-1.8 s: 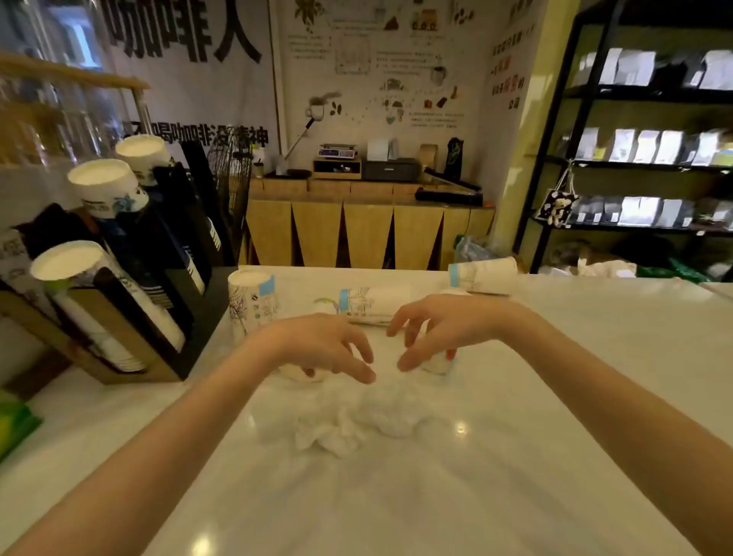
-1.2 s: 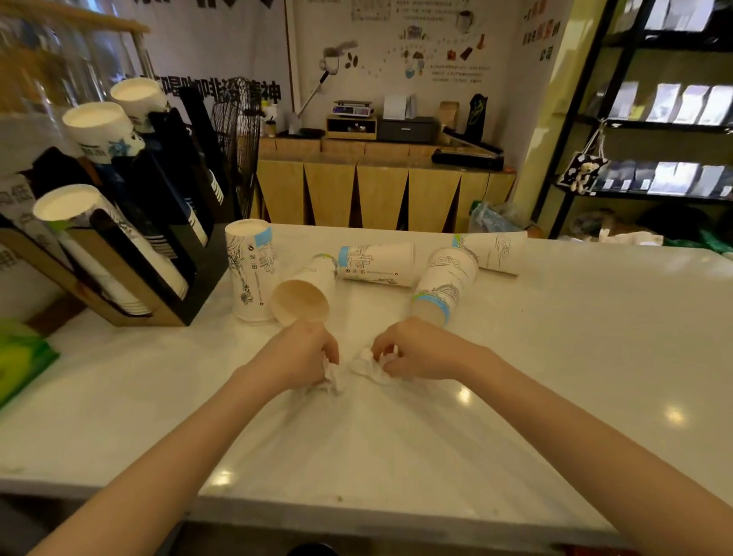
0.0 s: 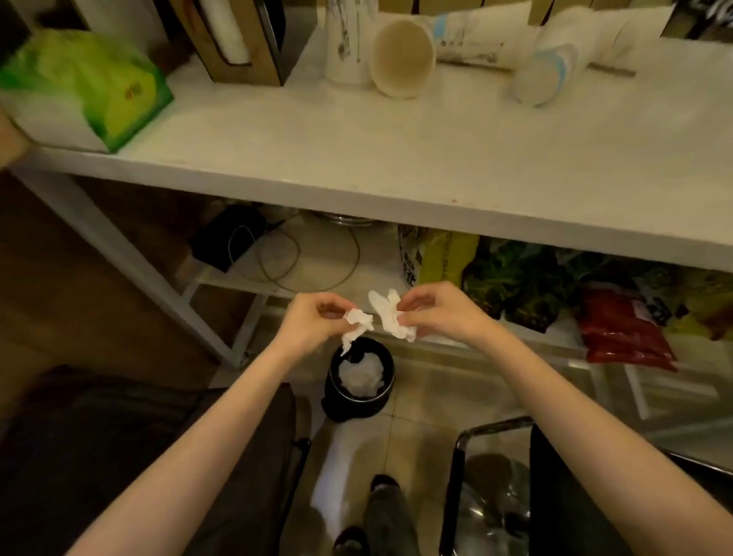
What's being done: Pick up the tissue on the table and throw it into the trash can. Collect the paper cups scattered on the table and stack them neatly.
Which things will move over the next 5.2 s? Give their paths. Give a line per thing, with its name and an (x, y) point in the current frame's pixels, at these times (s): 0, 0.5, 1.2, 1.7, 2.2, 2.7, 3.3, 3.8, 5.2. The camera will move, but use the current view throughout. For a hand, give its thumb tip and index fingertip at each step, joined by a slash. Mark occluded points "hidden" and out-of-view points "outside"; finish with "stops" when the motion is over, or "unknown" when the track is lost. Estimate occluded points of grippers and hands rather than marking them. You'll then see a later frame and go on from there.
crumpled white tissue: (356, 327) (352, 370) (356, 386) (356, 386) (356, 386) hidden hidden hidden hidden
crumpled white tissue: (391, 314) (381, 367) (368, 385) (368, 385) (368, 385) hidden hidden hidden hidden
white printed paper cup: (481, 37) (481, 37) (481, 37) (481, 37) (481, 37) (481, 37) (481, 37) (482, 40) (530, 70)
white printed paper cup: (554, 57) (554, 57) (554, 57) (554, 57) (554, 57) (554, 57) (554, 57) (537, 75) outside
left hand: (358, 327)/(358, 312) (353, 368)/(352, 358) (350, 378)/(349, 365) (370, 374)/(366, 351) (409, 316)/(415, 292) (542, 112)/(537, 78) (520, 32)/outside (493, 58)/(510, 0) (565, 45)/outside
right hand: (395, 319)/(393, 311) (384, 372)/(385, 367) (370, 378)/(374, 367) (367, 371)/(373, 348) (413, 334)/(417, 292) (539, 123)/(549, 103) outside/(602, 36) (541, 24)/(571, 49) outside

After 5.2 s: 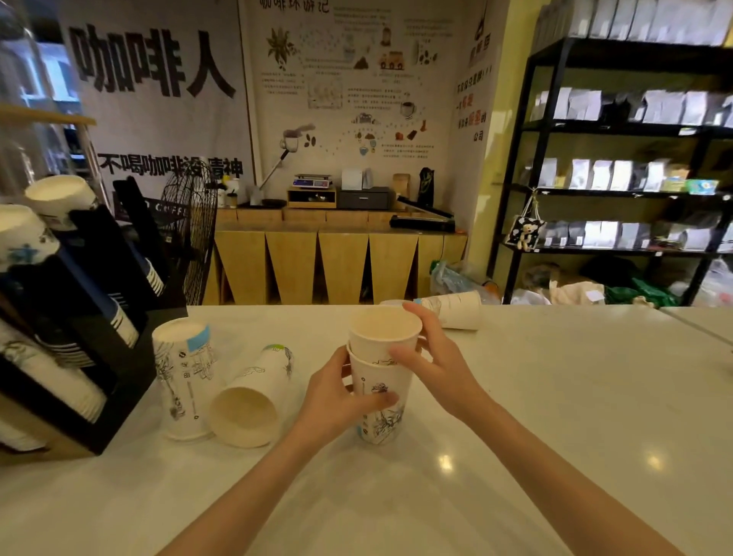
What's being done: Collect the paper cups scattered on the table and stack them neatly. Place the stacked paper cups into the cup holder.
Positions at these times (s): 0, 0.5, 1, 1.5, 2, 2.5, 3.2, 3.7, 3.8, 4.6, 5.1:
white printed paper cup: (254, 398) (254, 398) (254, 398) (258, 389) (285, 346) (361, 263) (387, 346) (380, 354) (382, 356) hidden hidden
white printed paper cup: (380, 398) (380, 392) (380, 392) (380, 392) (380, 392) (380, 392) (381, 396) (381, 401) (381, 403) (341, 316) (210, 237)
white printed paper cup: (451, 311) (451, 311) (451, 311) (442, 319) (435, 285) (453, 190) (417, 262) (381, 331) (382, 332) hidden hidden
left hand: (399, 398)/(369, 346) (363, 401)/(347, 323) (329, 390)/(306, 338) (275, 455)/(268, 384) (307, 384)/(286, 317) (382, 240)/(360, 181) (414, 366)/(395, 298) (391, 379)/(364, 301) (391, 383)/(364, 305) (305, 291)/(299, 255) (181, 308)/(126, 237)
right hand: (386, 343)/(398, 300) (442, 320)/(438, 298) (459, 308)/(490, 279) (446, 321)/(465, 294) (438, 284)/(449, 276) (483, 190)/(469, 179) (418, 258)/(422, 170) (375, 375)/(365, 288) (378, 382)/(373, 290) (346, 356)/(352, 310) (202, 211)/(251, 161)

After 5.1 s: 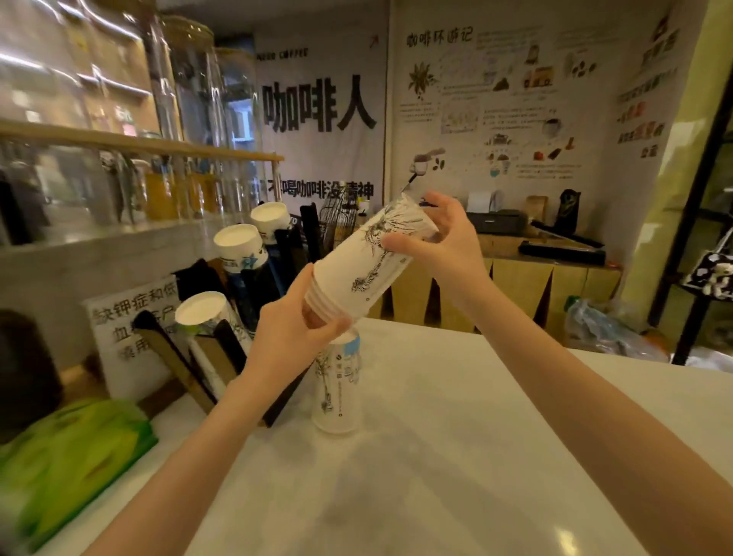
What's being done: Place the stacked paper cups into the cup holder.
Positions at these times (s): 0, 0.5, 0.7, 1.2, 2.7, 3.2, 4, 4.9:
white printed paper cup: (337, 384) (337, 384) (337, 384) (340, 419) (327, 307) (195, 292) hidden hidden
white printed paper cup: (372, 257) (343, 291) (340, 321) (342, 354) (316, 212) (203, 190) (194, 268) (209, 306)
left hand: (352, 319)/(319, 254) (355, 349)/(314, 329) (353, 374)/(314, 362) (355, 409)/(317, 390) (321, 255)/(310, 249) (193, 230)/(195, 221) (202, 311)/(193, 293) (199, 309)/(168, 266)
right hand: (382, 236)/(421, 192) (322, 272)/(348, 219) (320, 305)/(343, 256) (323, 348)/(344, 301) (345, 251)/(329, 246) (208, 256)/(215, 222) (192, 324)/(206, 283) (202, 311)/(221, 297)

